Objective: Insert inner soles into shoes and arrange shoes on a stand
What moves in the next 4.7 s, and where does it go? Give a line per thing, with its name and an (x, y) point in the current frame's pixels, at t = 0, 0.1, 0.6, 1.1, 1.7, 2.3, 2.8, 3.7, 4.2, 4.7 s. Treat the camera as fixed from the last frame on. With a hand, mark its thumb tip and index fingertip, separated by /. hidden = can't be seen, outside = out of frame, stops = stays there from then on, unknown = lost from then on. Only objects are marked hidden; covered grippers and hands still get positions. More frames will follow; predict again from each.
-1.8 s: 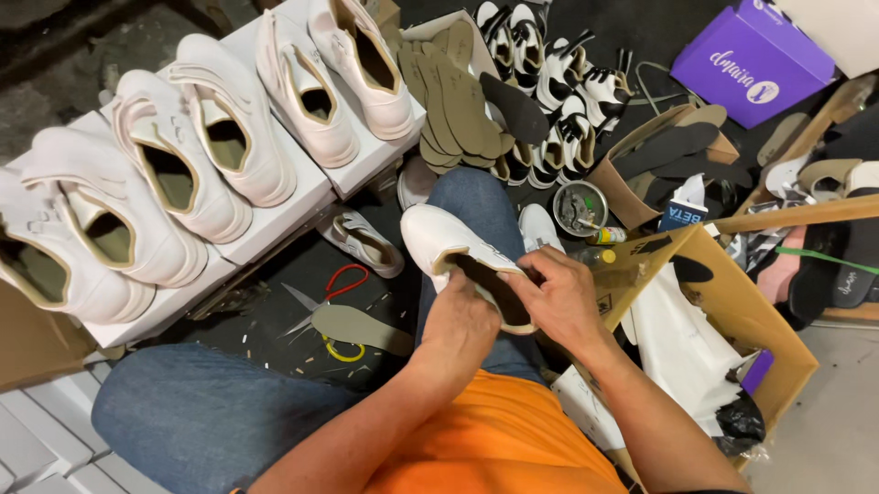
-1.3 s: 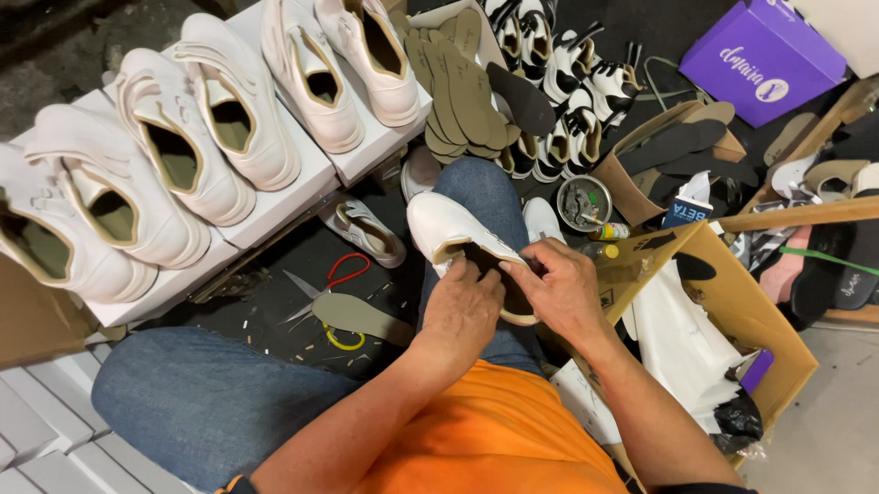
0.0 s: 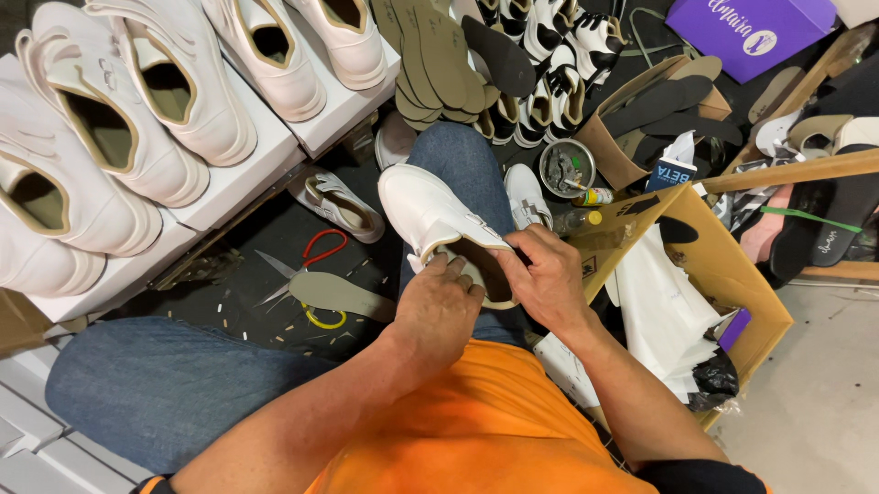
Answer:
white strap sneaker: (442, 233) (444, 234) (439, 219) (443, 216) (445, 218) (454, 217) (448, 214) (298, 274) (218, 282) (135, 303)
left hand: (463, 322)/(471, 296) (459, 313)/(473, 284) (478, 250)/(479, 257) (488, 250)/(490, 250) (484, 250)/(483, 256) (502, 284)/(486, 282) (496, 316)/(498, 303) (461, 308)/(459, 318) (233, 330)/(187, 302) (302, 298)/(289, 273)
right hand: (496, 245)/(501, 250) (496, 244)/(502, 250) (504, 232)/(506, 239) (509, 230)/(510, 237) (503, 233)/(507, 239) (504, 235)/(511, 238) (503, 233)/(514, 243) (452, 246)/(467, 259) (323, 269)/(325, 265) (317, 270)/(309, 266)

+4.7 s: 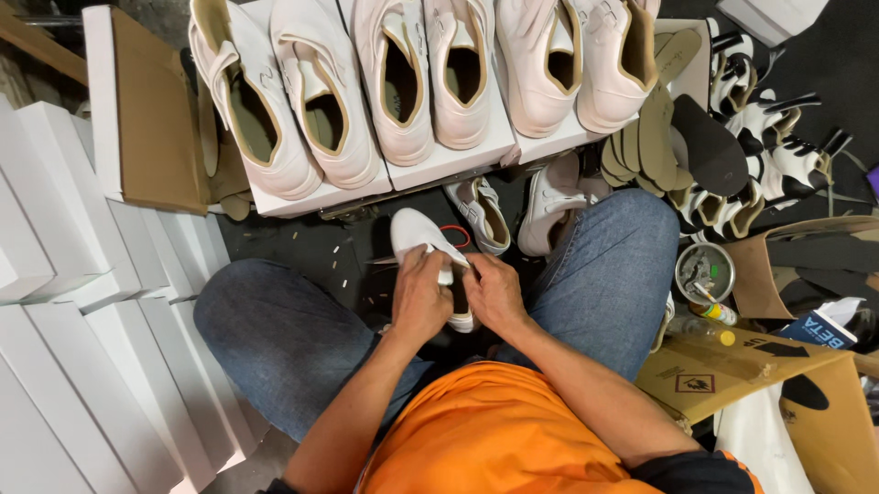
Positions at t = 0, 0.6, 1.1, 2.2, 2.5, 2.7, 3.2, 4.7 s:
white strap sneaker: (430, 261) (437, 253) (420, 234) (407, 231) stops
white strap sneaker: (479, 214) (479, 214) (479, 214) (494, 251) (454, 293) (354, 311) (268, 334) (274, 322)
olive insole: (449, 293) (449, 293) (449, 293) (449, 293) (449, 293) (449, 293) (449, 293) (470, 303)
left hand: (443, 286)/(446, 259) (441, 283)/(440, 245) (351, 300)/(331, 269) (411, 292)/(400, 265) (469, 317)/(408, 253) (423, 330)/(340, 316) (301, 358)/(313, 364) (315, 359)/(307, 312)
right hand: (467, 267)/(461, 260) (465, 268)/(460, 259) (443, 234)/(438, 233) (527, 248)/(528, 248) (531, 300)/(510, 296) (466, 324)/(431, 298) (357, 329)/(337, 309) (473, 291)/(476, 289)

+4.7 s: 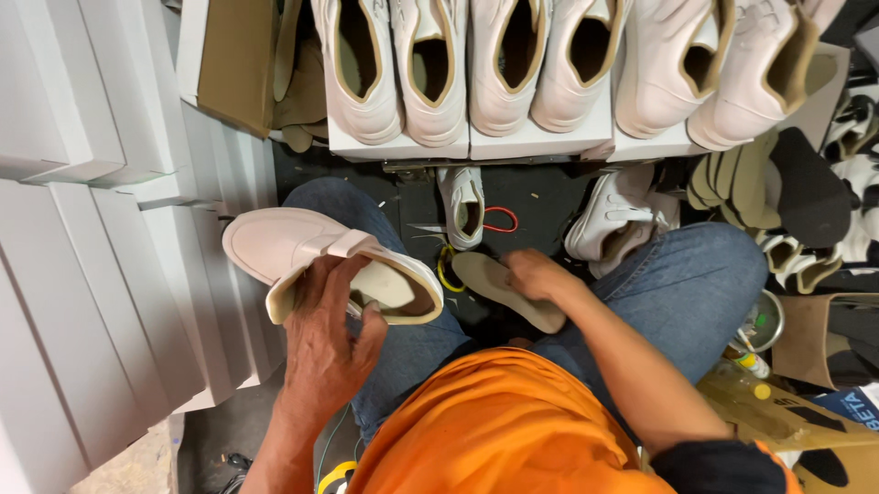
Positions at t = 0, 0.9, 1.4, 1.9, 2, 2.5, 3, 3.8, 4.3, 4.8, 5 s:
white strap sneaker: (331, 263) (316, 278) (326, 282) (325, 276) (325, 273) (321, 273) (318, 278) (333, 267) stops
olive insole: (505, 290) (423, 287) (434, 259) (444, 321) (431, 317) (385, 284) (413, 302) (392, 285) (383, 289) (388, 290) (391, 289)
left hand: (367, 310)/(368, 261) (377, 267)/(371, 312) (368, 287)/(360, 289) (338, 291)/(360, 273) (344, 294)/(359, 281) (346, 291)/(363, 275) (334, 290)/(364, 277) (347, 301)/(369, 286) stops
right hand: (512, 278)/(515, 277) (451, 289)/(462, 255) (476, 314)/(467, 283) (505, 370)/(505, 373) (482, 357)/(500, 371) (396, 319)/(415, 315) (442, 354)/(449, 327) (420, 302)/(425, 309) (393, 323)/(420, 315) (422, 325)/(436, 323) (423, 327)/(440, 329)

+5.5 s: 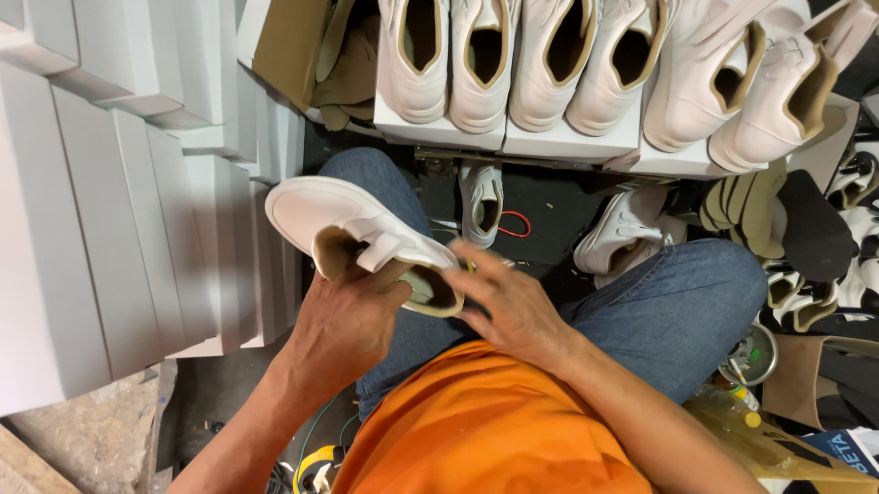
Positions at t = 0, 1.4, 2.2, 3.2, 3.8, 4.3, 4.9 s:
white strap sneaker: (365, 244) (490, 259) (534, 205) (542, 208) stops
white double-strap sneaker: (617, 231) (617, 231) (617, 231) (617, 231) (676, 307) (643, 317) (563, 297)
left hand: (388, 297)/(404, 294) (403, 274)/(410, 251) (398, 240)/(398, 212) (394, 257)/(386, 230) (405, 244)/(397, 209) (579, 429)/(566, 341) (555, 346)/(615, 308)
right hand: (457, 311)/(447, 264) (522, 338)/(540, 326) (538, 254)/(529, 230) (622, 276)/(633, 259) (686, 326)/(688, 306) (620, 468)/(630, 471) (545, 429)/(553, 429)

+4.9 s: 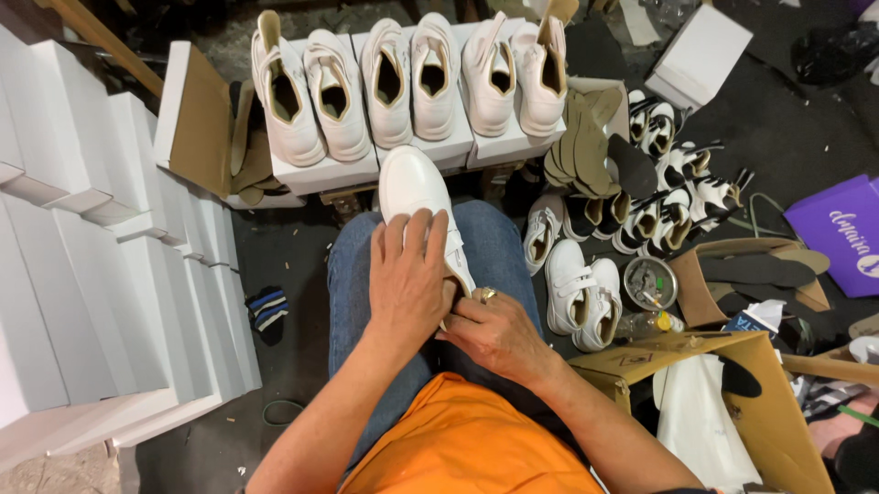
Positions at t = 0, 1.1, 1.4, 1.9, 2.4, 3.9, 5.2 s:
white double-strap sneaker: (426, 231) (410, 249) (410, 248) (404, 240) (407, 236) (426, 232) (426, 232)
left hand: (433, 268)/(444, 210) (429, 271)/(409, 279) (423, 265)/(406, 278) (415, 256)/(402, 267) (424, 258)/(409, 265) (294, 241)/(291, 228) (252, 169)/(255, 159)
right hand: (439, 325)/(449, 327) (461, 327)/(460, 326) (459, 324)/(459, 321) (462, 309)/(463, 306) (462, 280)/(460, 261) (500, 247)/(484, 231) (273, 280)/(275, 263)

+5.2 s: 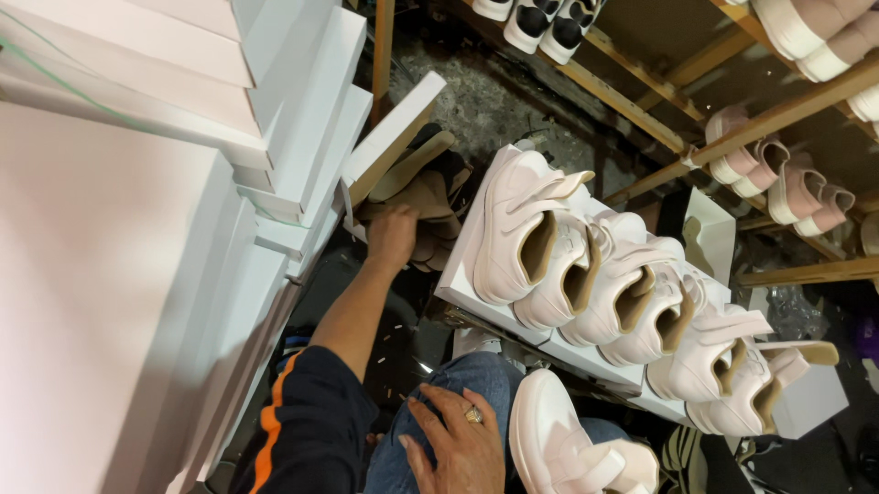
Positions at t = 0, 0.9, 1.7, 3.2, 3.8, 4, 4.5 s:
black insole with a pale mark: hidden (471, 300) (586, 406) (565, 408) (515, 395) (516, 412) (548, 437)
black and tan insole: hidden (428, 315) (731, 403) (764, 395) outside outside (796, 296)
left hand: (406, 223)/(416, 215) (418, 278)/(422, 292) (570, 342)/(571, 358) (550, 348)/(553, 348) (506, 336)/(496, 330) (505, 348)/(506, 341) (529, 379)/(532, 374)
right hand: (402, 433)/(409, 402) (521, 484)/(544, 438) outside/(776, 467) (754, 466)/(785, 460) outside/(852, 493) outside/(867, 416) (812, 461)/(814, 447)

